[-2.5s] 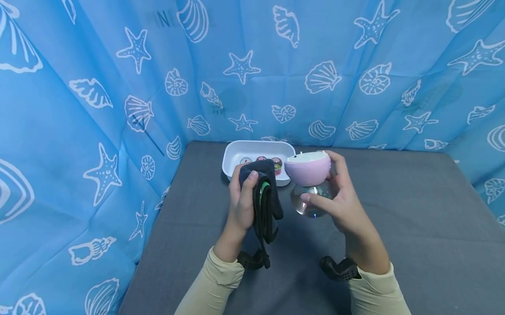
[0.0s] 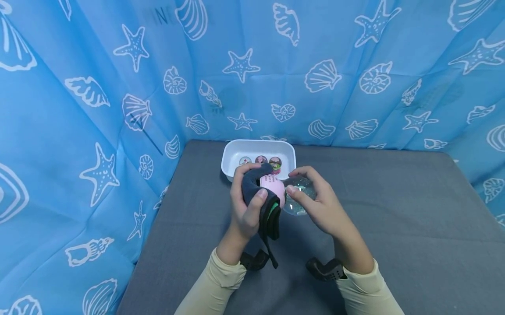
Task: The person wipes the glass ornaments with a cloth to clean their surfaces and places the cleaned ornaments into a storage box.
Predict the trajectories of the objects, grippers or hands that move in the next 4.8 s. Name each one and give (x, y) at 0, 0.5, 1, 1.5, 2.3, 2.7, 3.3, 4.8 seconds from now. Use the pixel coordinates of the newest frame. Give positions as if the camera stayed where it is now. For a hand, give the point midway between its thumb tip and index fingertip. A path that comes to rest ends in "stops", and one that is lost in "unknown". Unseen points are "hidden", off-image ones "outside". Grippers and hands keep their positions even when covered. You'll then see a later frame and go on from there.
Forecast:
dark gray cloth with green trim: (264, 203) (255, 199) (254, 201) (257, 202) (257, 201) (259, 205) (258, 205) (260, 210)
left hand: (267, 178) (255, 172) (258, 175) (262, 180) (261, 176) (261, 173) (262, 174) (267, 176)
right hand: (294, 182) (294, 192) (295, 193) (295, 187) (295, 191) (294, 195) stops

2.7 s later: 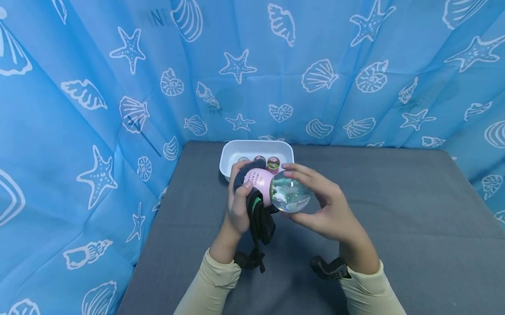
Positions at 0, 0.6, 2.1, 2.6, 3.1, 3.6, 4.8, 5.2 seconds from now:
large snow globe with pink base: (278, 189) (278, 191) (283, 194) (289, 192) (291, 194) (302, 186) (289, 157) (268, 146)
dark gray cloth with green trim: (256, 206) (255, 205) (257, 210) (265, 215) (266, 216) (254, 199) (195, 196) (191, 201)
left hand: (258, 173) (259, 174) (264, 176) (267, 176) (267, 176) (251, 169) (189, 168) (186, 173)
right hand: (291, 195) (290, 196) (292, 195) (296, 198) (300, 197) (313, 187) (296, 150) (273, 140)

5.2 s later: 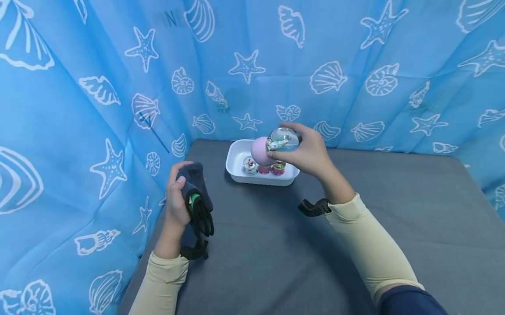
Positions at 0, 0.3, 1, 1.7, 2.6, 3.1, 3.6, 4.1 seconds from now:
large snow globe with pink base: (275, 146) (261, 141) (249, 137) (247, 140) (241, 150) stops
dark gray cloth with green trim: (196, 197) (200, 202) (199, 204) (205, 209) (208, 214) (218, 213) (226, 216) hidden
left hand: (193, 170) (197, 173) (200, 174) (214, 181) (218, 185) (228, 184) (238, 189) unknown
right hand: (279, 140) (266, 134) (252, 134) (247, 139) (244, 146) (245, 147) (246, 136) unknown

